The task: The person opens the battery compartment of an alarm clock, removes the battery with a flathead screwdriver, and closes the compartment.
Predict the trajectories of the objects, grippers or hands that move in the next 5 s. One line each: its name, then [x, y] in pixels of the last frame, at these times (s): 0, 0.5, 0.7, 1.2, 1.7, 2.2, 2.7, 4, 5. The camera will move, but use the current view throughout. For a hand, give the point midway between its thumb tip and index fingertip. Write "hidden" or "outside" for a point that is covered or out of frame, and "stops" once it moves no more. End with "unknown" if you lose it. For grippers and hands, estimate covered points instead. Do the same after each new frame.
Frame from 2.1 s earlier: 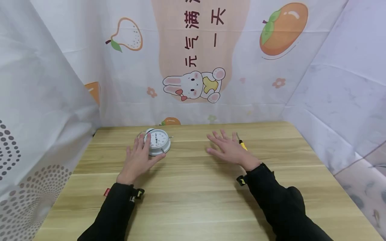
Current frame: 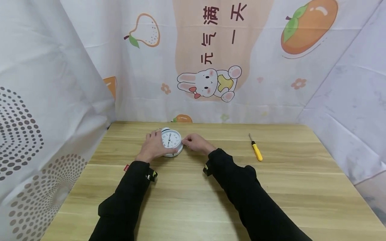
white round alarm clock: [171, 142] [179, 144] [187, 144] [201, 147] [203, 150] [204, 151] [204, 151] [203, 158] [203, 160]
left hand: [171, 141] [180, 142] [187, 141] [203, 148] [204, 149] [203, 148] [202, 148] [201, 163] [202, 164]
right hand: [185, 144] [190, 140] [195, 136] [209, 147] [208, 154] [206, 158] [211, 156] [214, 161] [209, 161]

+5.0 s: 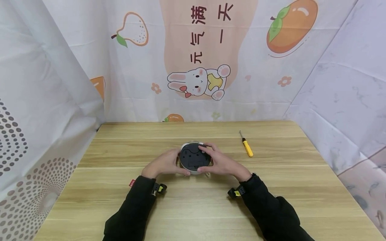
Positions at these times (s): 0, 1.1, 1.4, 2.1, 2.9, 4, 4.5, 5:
left hand: [194, 163] [193, 150] [193, 149] [196, 157] stops
right hand: [201, 159] [200, 150] [200, 154] [198, 162] [198, 165] stops

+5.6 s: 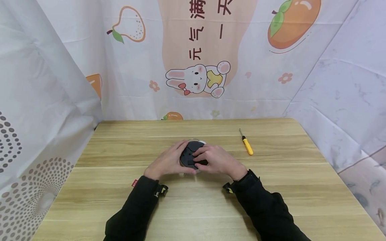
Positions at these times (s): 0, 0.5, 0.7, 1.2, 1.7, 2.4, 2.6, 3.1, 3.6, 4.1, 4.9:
black battery cover: [194, 163] [195, 162] [196, 160] [196, 158] [195, 158] [196, 158] [196, 158] [197, 158] [201, 155] [220, 142] [230, 145]
right hand: [198, 166] [198, 164] [198, 163] [198, 159] [199, 158] [201, 158] [201, 158] [200, 159] [204, 154] [225, 143] [237, 145]

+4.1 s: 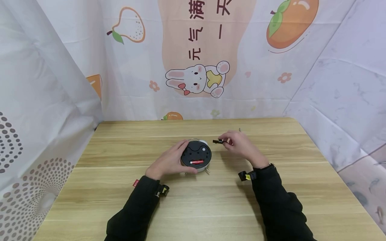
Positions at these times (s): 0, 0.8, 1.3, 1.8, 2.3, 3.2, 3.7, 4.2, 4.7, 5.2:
black battery cover: [220, 142] [230, 144] [230, 145] [229, 146] [229, 147] stops
right hand: [225, 142] [237, 145] [237, 146] [235, 147] [234, 148] [238, 144] [246, 142] [248, 144] [249, 144] [250, 139]

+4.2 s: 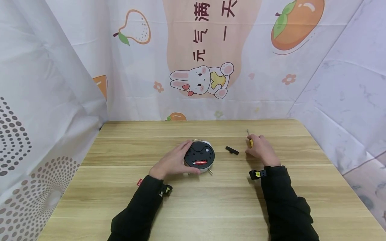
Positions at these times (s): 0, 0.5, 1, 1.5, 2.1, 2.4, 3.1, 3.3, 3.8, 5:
yellow-handled screwdriver: [252, 143] [249, 143] [249, 140] [244, 138] [240, 143] [231, 142] [225, 152] [224, 152] [223, 152] [221, 158]
right hand: [252, 145] [252, 145] [254, 140] [251, 141] [243, 145] [232, 144] [224, 156] stops

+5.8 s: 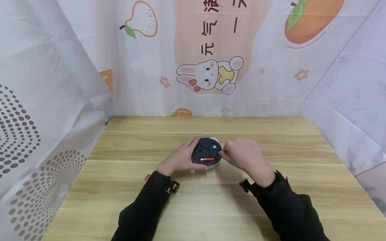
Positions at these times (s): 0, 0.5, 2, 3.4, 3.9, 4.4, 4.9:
yellow-handled screwdriver: [224, 153] [228, 153] [227, 152] [231, 152] [231, 151] [239, 136] [255, 137]
right hand: [228, 157] [227, 156] [225, 155] [230, 154] [231, 154] [240, 138] [259, 137]

